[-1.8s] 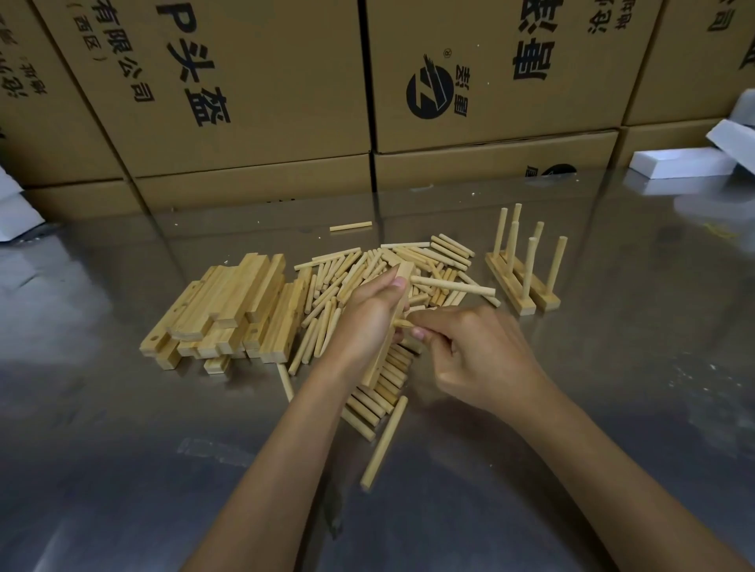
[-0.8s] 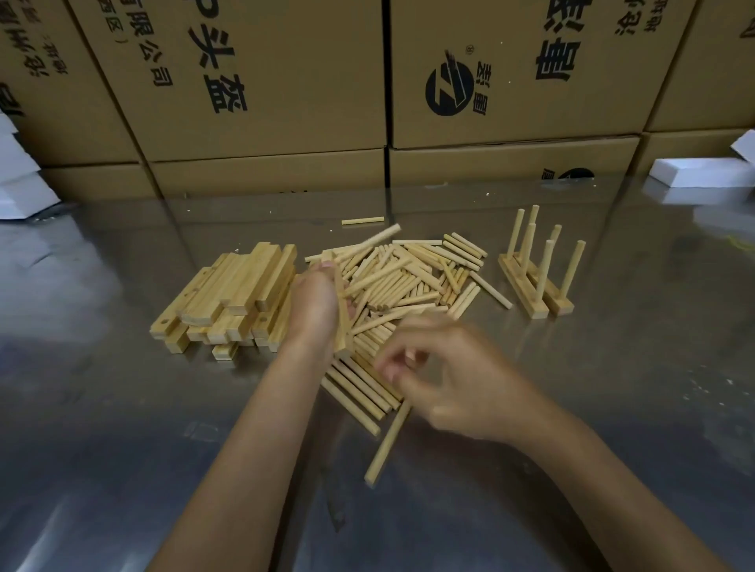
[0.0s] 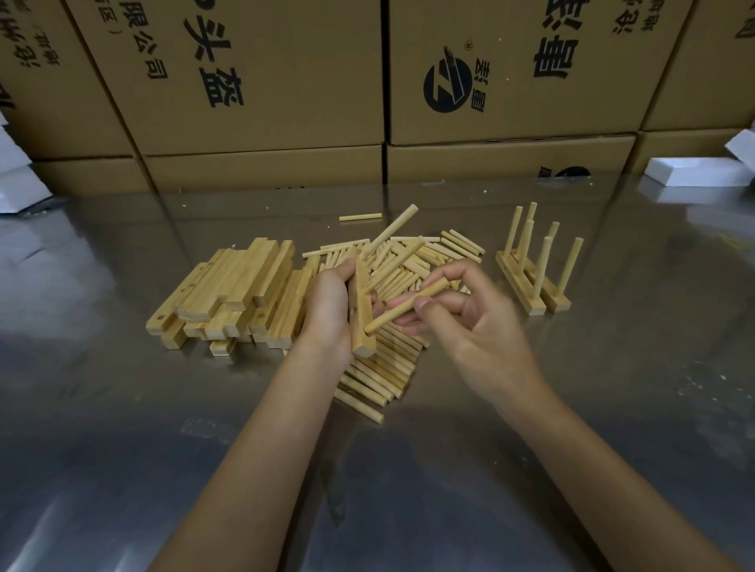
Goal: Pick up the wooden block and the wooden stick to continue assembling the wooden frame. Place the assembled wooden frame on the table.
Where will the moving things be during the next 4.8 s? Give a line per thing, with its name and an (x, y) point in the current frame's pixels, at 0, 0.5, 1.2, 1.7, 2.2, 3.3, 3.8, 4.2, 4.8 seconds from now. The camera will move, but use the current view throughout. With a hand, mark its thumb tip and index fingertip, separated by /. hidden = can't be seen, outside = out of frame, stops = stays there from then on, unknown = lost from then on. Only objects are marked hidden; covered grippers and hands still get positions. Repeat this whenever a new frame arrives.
wooden block with holes: (361, 307) (358, 307) (366, 299) (367, 294) (350, 280) (508, 281) (540, 275) (546, 279) (546, 279)
round wooden stick: (395, 264) (391, 264) (415, 289) (417, 288) (388, 249) (515, 249) (551, 244) stops
round wooden stick: (407, 305) (405, 311) (401, 344) (410, 344) (416, 293) (537, 274) (569, 268) stops
left hand: (355, 266)/(379, 269) (345, 262)/(366, 270) (364, 255)/(383, 257) (364, 250)/(371, 242) (332, 240)/(330, 232) (392, 273)/(381, 256) (383, 276)/(378, 258) (334, 269)/(334, 247) (258, 282)/(259, 259)
right hand: (417, 303)/(419, 292) (414, 312)/(406, 302) (399, 346)/(399, 356) (397, 345)/(395, 360) (424, 289)/(446, 272) (517, 299)/(534, 299) (552, 297)/(566, 298) (508, 301)/(519, 322) (482, 312)/(494, 333)

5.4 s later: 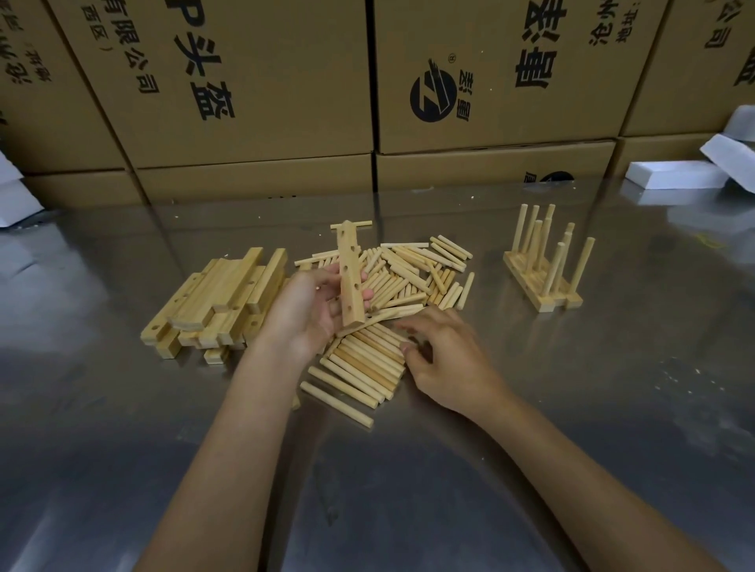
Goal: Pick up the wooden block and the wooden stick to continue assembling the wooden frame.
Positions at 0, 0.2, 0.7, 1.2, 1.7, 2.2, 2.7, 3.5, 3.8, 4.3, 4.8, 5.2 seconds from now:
wooden block with holes: (350, 275) (335, 283) (338, 297) (366, 329) (372, 334) (370, 324) (324, 311) (362, 323) (368, 318) (373, 315) (351, 315) (319, 307)
round wooden stick: (380, 317) (383, 317) (426, 325) (437, 301) (441, 309) (427, 295) (373, 257) (422, 280) (432, 275) (436, 277) (389, 244) (347, 238)
round wooden stick: hidden hidden hidden hidden hidden hidden (398, 318) (409, 315) (410, 312) (415, 314) (382, 271) (342, 264)
left hand: (340, 278)/(354, 265) (326, 273)/(342, 271) (346, 256)/(351, 269) (393, 281)/(413, 270) (406, 290)/(419, 273) (396, 281)/(405, 258) (336, 267)/(351, 277) (378, 270)/(394, 282) (383, 262)/(398, 263) (388, 256)/(406, 254) (360, 278)/(381, 280) (322, 274)/(345, 273)
right hand: (402, 340)/(391, 322) (418, 339)/(402, 325) (423, 329)/(432, 337) (430, 301)/(415, 291) (433, 307)/(422, 296) (446, 279)/(438, 272) (426, 322)/(420, 324) (405, 317)/(392, 296) (410, 310)/(399, 293) (403, 309)/(395, 311) (448, 284)/(447, 269) (414, 325)/(408, 325)

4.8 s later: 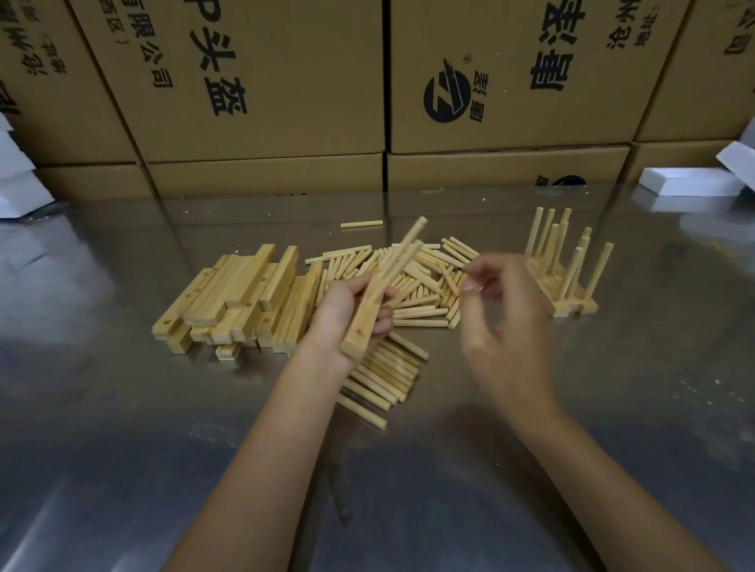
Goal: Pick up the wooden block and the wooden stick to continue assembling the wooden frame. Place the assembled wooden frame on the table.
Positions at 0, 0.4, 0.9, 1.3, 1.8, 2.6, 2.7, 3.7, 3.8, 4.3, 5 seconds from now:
wooden block with holes: (366, 315) (334, 306) (347, 310) (354, 314) (352, 311) (367, 311) (362, 312) (376, 319) (375, 314) (372, 295) (528, 286)
round wooden stick: (405, 244) (362, 237) (385, 246) (398, 254) (390, 248) (393, 244) (387, 243) (426, 270) (426, 263) (374, 228) (524, 234)
round wooden stick: (396, 271) (357, 263) (384, 279) (394, 291) (389, 282) (399, 276) (394, 274) (422, 312) (422, 305) (399, 258) (537, 253)
round wooden stick: (420, 323) (411, 321) (381, 328) (387, 335) (393, 323) (406, 306) (450, 277) (415, 360) (416, 354) (434, 290) (550, 275)
left hand: (375, 277)/(395, 280) (336, 273)/(359, 273) (350, 266)/(371, 273) (355, 265)/(377, 275) (354, 264)/(379, 277) (363, 266)/(391, 277) (356, 265)/(379, 274) (377, 268)/(392, 255) (375, 262)/(388, 248) (344, 257)/(353, 247) (314, 249)/(382, 252)
right hand: (468, 286)/(466, 271) (428, 327)/(422, 326) (411, 328)/(379, 316) (420, 333)/(379, 325) (391, 324)/(386, 318) (393, 313)/(382, 310) (425, 287)/(415, 295) (396, 358)/(418, 385) (392, 353)/(408, 379) (397, 335)/(401, 337) (528, 312)/(543, 321)

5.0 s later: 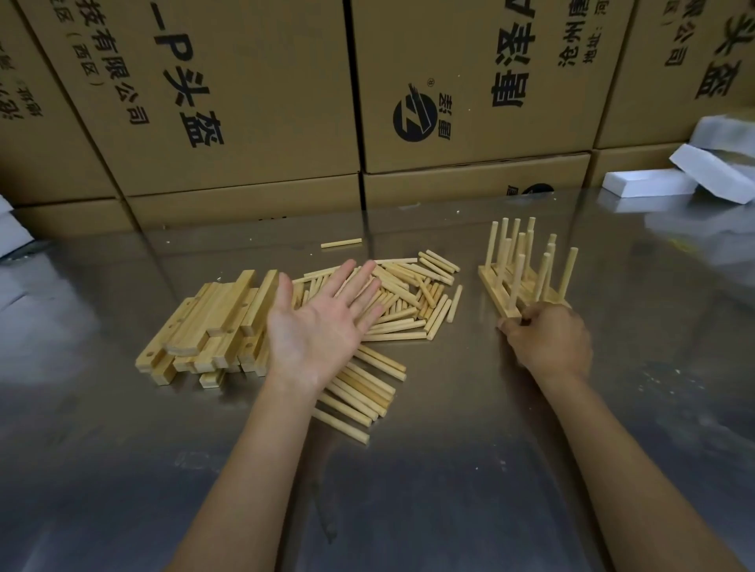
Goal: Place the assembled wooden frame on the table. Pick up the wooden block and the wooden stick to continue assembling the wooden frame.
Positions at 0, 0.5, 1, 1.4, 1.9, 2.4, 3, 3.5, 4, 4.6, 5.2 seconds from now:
wooden block with holes: (260, 302) (260, 302) (258, 299) (264, 301) (371, 271) (435, 291) (357, 323) (302, 321) (326, 333) (354, 344) (385, 317)
round wooden stick: (382, 357) (382, 357) (382, 357) (382, 357) (382, 357) hidden hidden (398, 351) (411, 326) (406, 313) (424, 322)
left hand: (291, 273)/(358, 271) (255, 294)/(229, 277) (247, 321)/(245, 318) (252, 328)/(249, 309) (344, 268)/(344, 270) (403, 289)/(405, 314) (349, 259)/(379, 272) (291, 263)/(323, 270) (335, 274)/(363, 288) (377, 284)/(402, 293) (392, 293)/(415, 300)
right hand: (501, 318)/(516, 325) (451, 338)/(458, 361) (448, 336)/(455, 358) (449, 337)/(453, 358) (406, 316)/(415, 300) (424, 308)/(420, 287) (389, 334)/(392, 348) (394, 360)/(397, 351) (414, 333)/(417, 326) (412, 323)/(397, 304) (426, 325)/(411, 334)

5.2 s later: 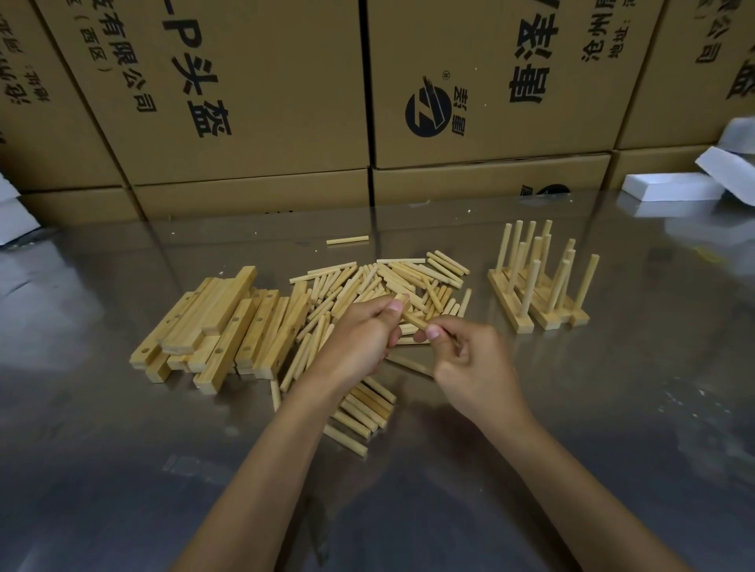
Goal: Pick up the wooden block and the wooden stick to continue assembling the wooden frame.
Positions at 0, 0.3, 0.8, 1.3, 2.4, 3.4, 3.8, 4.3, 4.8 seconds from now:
wooden block with holes: (388, 324) (392, 325) (318, 322) (341, 341) (298, 323) (331, 335) (335, 330) (367, 312) (450, 287)
round wooden stick: (431, 329) (434, 323) (367, 270) (395, 276) (318, 252) (378, 274) (378, 272) (362, 238) (451, 229)
round wooden stick: (410, 364) (410, 364) (399, 360) (371, 333) (327, 282) (375, 312) (381, 311) (390, 267) (471, 250)
round wooden stick: (368, 381) (368, 381) (368, 381) (368, 381) (363, 378) (366, 362) (375, 364) (430, 300) (498, 280)
left hand: (397, 298)/(421, 306) (407, 295)/(423, 278) (321, 267)/(347, 287) (356, 281)/(386, 306) (275, 267)/(304, 277) (326, 271)/(357, 292) (328, 267)/(357, 286) (335, 269)/(358, 278) (366, 276)/(356, 266)
right hand: (432, 333)/(415, 341) (434, 319)/(418, 328) (406, 360)/(409, 349) (395, 343)/(373, 317) (369, 380)/(377, 373) (374, 359)/(359, 351) (378, 362)/(364, 358) (381, 356)/(380, 355) (467, 310)/(479, 346)

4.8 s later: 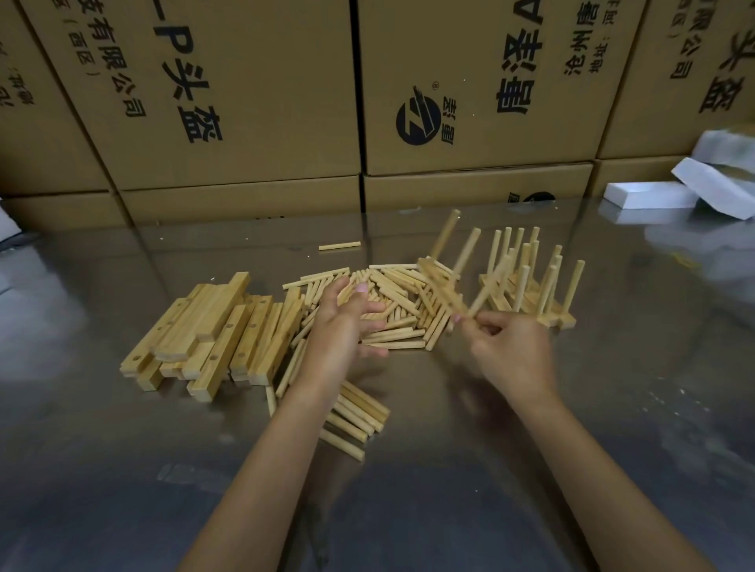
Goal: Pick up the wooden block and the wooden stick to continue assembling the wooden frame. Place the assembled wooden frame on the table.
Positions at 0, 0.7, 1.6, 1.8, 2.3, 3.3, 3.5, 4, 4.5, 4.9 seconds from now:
wooden block with holes: (445, 292) (488, 314) stops
round wooden stick: (445, 236) (484, 264) stops
round wooden stick: (465, 256) (491, 282) stops
round wooden stick: (491, 285) (503, 306) stops
wooden block with holes: (223, 304) (223, 304) (227, 293) (312, 285) (402, 347) (314, 325) (317, 334) (346, 357) (359, 353) (336, 343)
round wooden stick: hidden hidden hidden hidden hidden (363, 371) (391, 350) (416, 331) (427, 332) (380, 270)
left hand: (362, 281)/(351, 271) (276, 301)/(262, 282) (217, 298)/(212, 283) (291, 302)/(304, 282) (397, 352)/(418, 331) (303, 273)/(334, 294) (322, 283)/(347, 302) (378, 303)/(396, 304) (392, 310)/(406, 294) (359, 296)/(380, 307)
right hand: (460, 315)/(473, 349) (478, 330)/(511, 341) (403, 358)/(420, 378) (386, 338)/(389, 343) (426, 316)/(415, 329) (362, 372)/(368, 370) (399, 355)/(398, 356) (408, 337)/(397, 320) (416, 327)/(410, 315) (387, 359)/(401, 343)

